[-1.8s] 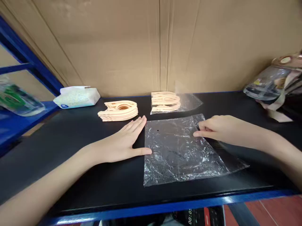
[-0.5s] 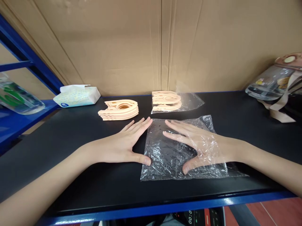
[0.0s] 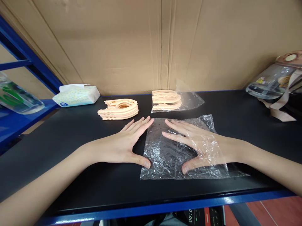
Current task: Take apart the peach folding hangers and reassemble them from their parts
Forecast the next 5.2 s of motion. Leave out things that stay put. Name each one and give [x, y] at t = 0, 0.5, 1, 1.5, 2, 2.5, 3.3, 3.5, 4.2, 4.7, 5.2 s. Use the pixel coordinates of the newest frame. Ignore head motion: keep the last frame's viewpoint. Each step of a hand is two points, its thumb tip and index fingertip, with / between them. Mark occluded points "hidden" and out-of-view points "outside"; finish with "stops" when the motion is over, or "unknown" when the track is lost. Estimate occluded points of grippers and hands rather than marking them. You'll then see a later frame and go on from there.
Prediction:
peach folding hanger: [119, 105] [119, 105] [119, 105] [119, 105] [119, 105] [119, 105] [119, 105] [119, 105] [120, 102] [160, 123] [164, 129]
right hand: [185, 173]/[163, 135] [177, 172]/[157, 152] [176, 171]/[158, 143] [182, 175]/[162, 140] [196, 158]/[176, 129] [204, 124]/[212, 126] [203, 114]/[200, 118] [202, 116]/[198, 118] [200, 118]/[195, 118] [183, 131]/[184, 134] [184, 134]/[183, 139]

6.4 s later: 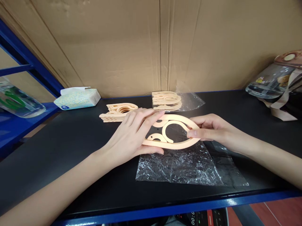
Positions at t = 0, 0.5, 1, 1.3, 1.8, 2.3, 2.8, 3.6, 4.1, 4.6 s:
peach folding hanger: [168, 131] [163, 126] [164, 127] [163, 127] [163, 127] [162, 127] [162, 127] [163, 127] [163, 127] [181, 127]
left hand: [163, 149]/[161, 112] [160, 145]/[157, 108] [159, 144]/[157, 108] [159, 145]/[157, 108] [159, 146]/[158, 108] [159, 145]/[158, 108] [159, 146]/[157, 109] [159, 146]/[158, 108] [160, 147]/[159, 109] [181, 149]/[177, 107]

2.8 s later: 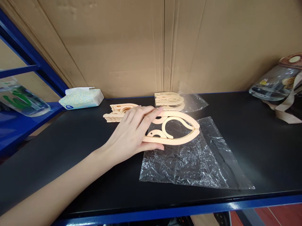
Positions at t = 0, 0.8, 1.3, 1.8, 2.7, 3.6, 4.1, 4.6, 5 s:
peach folding hanger: [167, 127] [167, 127] [167, 127] [186, 127] [196, 118] [221, 124] [206, 127] [197, 130] [183, 130]
left hand: [162, 147]/[161, 109] [162, 146]/[163, 109] [164, 147]/[163, 109] [186, 150]/[181, 108] [176, 150]/[173, 107] [170, 147]/[169, 120] [172, 150]/[169, 120] [171, 144]/[167, 119] [170, 142]/[167, 118]
right hand: [186, 209]/[185, 196] [186, 212]/[184, 198] [183, 219]/[179, 203] unknown

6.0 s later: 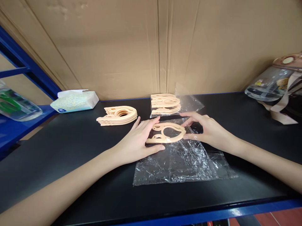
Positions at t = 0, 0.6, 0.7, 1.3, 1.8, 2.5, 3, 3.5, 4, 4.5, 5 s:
peach folding hanger: [166, 132] [163, 133] [164, 133] [164, 133] [160, 134] stops
peach folding hanger: [118, 112] [118, 112] [118, 112] [118, 112] [117, 113] [117, 113] [121, 110] [163, 133] [172, 130] [173, 129] [184, 136]
left hand: [165, 148]/[161, 118] [162, 141]/[160, 112] [158, 136]/[156, 107] [117, 124]/[116, 104] [119, 122]/[117, 106] [121, 121]/[119, 108] [127, 119]/[122, 102] [169, 153]/[159, 117] [162, 146]/[159, 113] [159, 140]/[159, 113] [170, 151]/[168, 118]
right hand: [182, 137]/[179, 117] [184, 133]/[181, 116] [186, 132]/[182, 116] [193, 131]/[184, 116] [195, 135]/[180, 118] [194, 133]/[180, 121] [198, 120]/[189, 113] [189, 136]/[187, 136] [191, 131]/[186, 132] [191, 130]/[188, 131] [189, 150]/[180, 119]

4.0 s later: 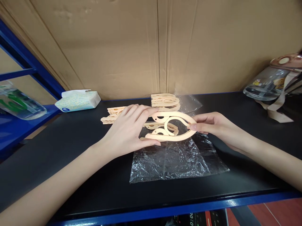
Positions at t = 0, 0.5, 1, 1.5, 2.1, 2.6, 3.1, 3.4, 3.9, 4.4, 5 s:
peach folding hanger: [170, 126] [171, 125] [181, 131] [212, 119] [204, 135] [195, 149] [194, 150] [181, 155] [173, 156] [163, 158] hidden
left hand: [161, 143]/[158, 111] [159, 136]/[158, 111] [168, 146]/[167, 116] [152, 141]/[155, 127] [154, 141]/[157, 127] [154, 141]/[156, 126] [154, 141]/[156, 127] [154, 141]/[157, 127] [151, 138]/[157, 126] [151, 139]/[157, 126] unknown
right hand: [188, 128]/[184, 129] [188, 126]/[186, 129] [187, 146]/[178, 116] [215, 128]/[207, 110] [215, 147]/[199, 128] [207, 165]/[194, 139] [216, 156]/[202, 136] [205, 164]/[196, 144] [200, 163]/[192, 147] [189, 163]/[184, 143] [190, 157]/[181, 130]

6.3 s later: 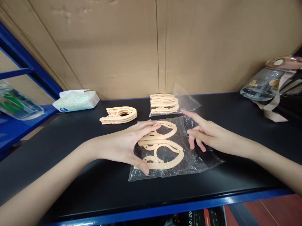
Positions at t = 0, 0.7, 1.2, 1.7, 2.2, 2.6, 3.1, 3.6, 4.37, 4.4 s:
peach folding hanger: [119, 113] [119, 113] [118, 113] [118, 111] [165, 134] [170, 133] [173, 131] [204, 113] [201, 128] [200, 128]
left hand: [150, 170]/[161, 124] [121, 121]/[120, 102] [122, 119]/[119, 105] [123, 116]/[118, 104] [164, 149]/[160, 118] [165, 148]/[166, 116] [165, 143]/[166, 117] [148, 130]/[152, 116] [140, 137]/[146, 123] [140, 137]/[147, 123]
right hand: [187, 132]/[181, 111] [188, 137]/[181, 115] [188, 135]/[180, 115] [189, 128]/[182, 118] [187, 132]/[187, 139] [187, 131]/[187, 137] [184, 151]/[177, 118] [204, 126]/[200, 95] [206, 139]/[190, 114] [205, 139]/[189, 114]

